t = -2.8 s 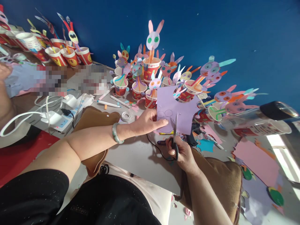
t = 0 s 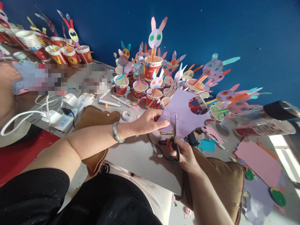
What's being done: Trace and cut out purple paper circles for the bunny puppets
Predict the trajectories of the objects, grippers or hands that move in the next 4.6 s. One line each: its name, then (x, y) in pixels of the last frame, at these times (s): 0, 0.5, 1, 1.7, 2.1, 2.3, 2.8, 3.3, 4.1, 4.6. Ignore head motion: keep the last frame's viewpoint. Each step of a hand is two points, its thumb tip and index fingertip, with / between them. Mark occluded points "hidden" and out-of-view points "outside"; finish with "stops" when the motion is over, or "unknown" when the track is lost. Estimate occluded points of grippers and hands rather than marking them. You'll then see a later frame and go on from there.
purple paper sheet: (182, 114) (184, 114) (184, 116) (185, 117) (185, 118) (185, 118) (186, 121) (186, 122) (187, 124) (186, 125)
left hand: (171, 123)/(161, 124) (170, 121)/(165, 124) (171, 123)/(162, 126) (170, 121)/(167, 123) (171, 123)/(167, 125) (171, 123)/(167, 125) (170, 121)/(169, 123) (171, 124)/(167, 125) (171, 121)/(162, 124) (171, 122)/(163, 125)

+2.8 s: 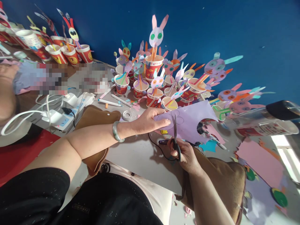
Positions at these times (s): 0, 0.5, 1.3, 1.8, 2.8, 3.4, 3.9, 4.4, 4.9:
purple paper sheet: (187, 121) (187, 121) (188, 124) (188, 124) (192, 132) (193, 135) (192, 140) stops
left hand: (171, 121)/(170, 123) (172, 123)/(168, 125) (172, 121)/(163, 124) (172, 121)/(163, 124) (175, 124)/(164, 126) (175, 123)/(164, 125) (176, 124)/(165, 126) (177, 125)/(165, 126) (177, 124)/(168, 126)

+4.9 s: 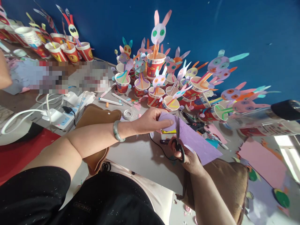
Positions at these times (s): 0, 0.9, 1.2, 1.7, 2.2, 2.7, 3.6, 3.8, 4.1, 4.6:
purple paper sheet: (195, 141) (194, 142) (193, 143) (193, 143) (194, 144) (184, 136) stops
right hand: (175, 152)/(170, 148) (174, 151)/(170, 151) (175, 152)/(166, 147) (174, 151)/(168, 148) (177, 154)/(171, 153) (177, 154)/(176, 154) stops

